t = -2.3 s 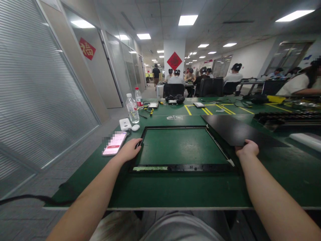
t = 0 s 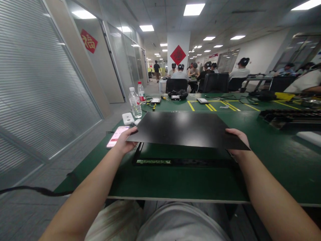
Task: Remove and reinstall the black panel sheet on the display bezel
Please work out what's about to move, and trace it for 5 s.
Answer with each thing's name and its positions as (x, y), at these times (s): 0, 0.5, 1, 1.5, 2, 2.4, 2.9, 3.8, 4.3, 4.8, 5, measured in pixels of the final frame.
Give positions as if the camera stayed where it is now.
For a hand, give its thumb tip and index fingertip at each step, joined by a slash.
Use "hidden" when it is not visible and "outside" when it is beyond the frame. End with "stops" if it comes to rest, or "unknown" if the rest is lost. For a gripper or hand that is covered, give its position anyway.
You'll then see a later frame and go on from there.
black panel sheet: (186, 129) (173, 130) (175, 131) (176, 133) (178, 134) (179, 134) (180, 135) stops
left hand: (138, 129)/(139, 126) (136, 129)/(139, 123) (139, 131)/(143, 125) (140, 133)/(142, 126) (142, 134)/(143, 127) (144, 135)/(145, 128) (145, 136)/(147, 129) (147, 139)/(148, 131) stops
right hand: (224, 131)/(220, 128) (221, 134)/(219, 129) (222, 133)/(223, 127) (221, 134)/(221, 129) (222, 134)/(222, 131) (223, 134)/(223, 132) (223, 135)/(223, 133) (223, 136)/(221, 136) stops

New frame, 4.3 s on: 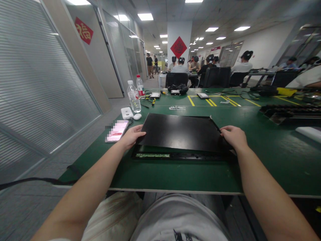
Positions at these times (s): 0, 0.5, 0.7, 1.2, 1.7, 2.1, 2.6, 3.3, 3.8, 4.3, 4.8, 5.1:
left hand: (147, 135)/(147, 126) (148, 135)/(147, 127) (148, 135)/(148, 127) (148, 135)/(147, 127) (147, 135)/(147, 127) (147, 135)/(147, 127) (147, 134)/(145, 127) (148, 132)/(146, 126) (148, 134)/(145, 130) (149, 137)/(146, 133) stops

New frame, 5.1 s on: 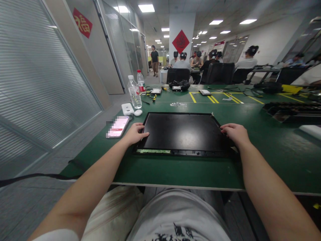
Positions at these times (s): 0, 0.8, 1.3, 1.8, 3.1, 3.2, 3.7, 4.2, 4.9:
left hand: (150, 134)/(146, 130) (151, 144)/(153, 132) (147, 148)/(153, 135) (148, 147)/(154, 135) (143, 133)/(148, 130) (143, 133)/(149, 130) (142, 133)/(147, 130) (140, 132)/(145, 129) (141, 133)/(144, 131)

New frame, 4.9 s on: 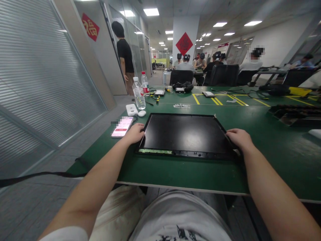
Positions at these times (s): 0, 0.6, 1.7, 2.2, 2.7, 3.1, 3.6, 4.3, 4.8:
black panel sheet: (185, 133) (184, 130) (183, 129) (183, 129) (183, 126) (187, 120) (196, 120) (251, 116) (252, 120)
left hand: (144, 133)/(147, 131) (144, 128)/(146, 122) (152, 129)/(151, 121) (151, 128)/(151, 120) (152, 125)/(151, 114) (145, 121)/(145, 111) (145, 119)/(147, 118) (143, 133)/(149, 126) (142, 133)/(149, 127)

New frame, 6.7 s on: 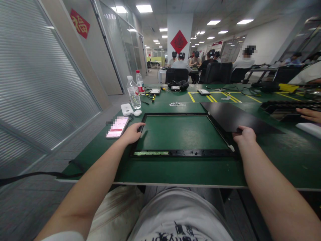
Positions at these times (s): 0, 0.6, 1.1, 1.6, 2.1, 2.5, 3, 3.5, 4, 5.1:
black panel sheet: (235, 117) (236, 114) (217, 112) (187, 121) (172, 122) (173, 124) (173, 124) (176, 126) stops
left hand: (139, 135)/(146, 125) (139, 134)/(145, 125) (143, 123)/(142, 120) (140, 122)/(144, 116) (129, 117)/(133, 112) (136, 119)/(138, 114) (138, 121)/(139, 117) (142, 123)/(143, 119) (143, 124)/(144, 120) (146, 126)/(146, 122)
right hand: (236, 127)/(242, 124) (241, 121)/(246, 119) (242, 118)/(245, 114) unknown

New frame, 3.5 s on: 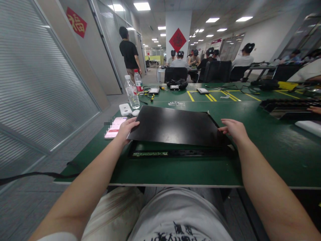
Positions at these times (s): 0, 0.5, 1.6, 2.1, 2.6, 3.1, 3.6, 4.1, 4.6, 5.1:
left hand: (141, 123)/(141, 119) (142, 124)/(142, 120) (145, 126)/(144, 122) stops
right hand: (221, 123)/(219, 121) (220, 123)/(219, 122) (220, 126)/(219, 124) (220, 126)/(218, 126) stops

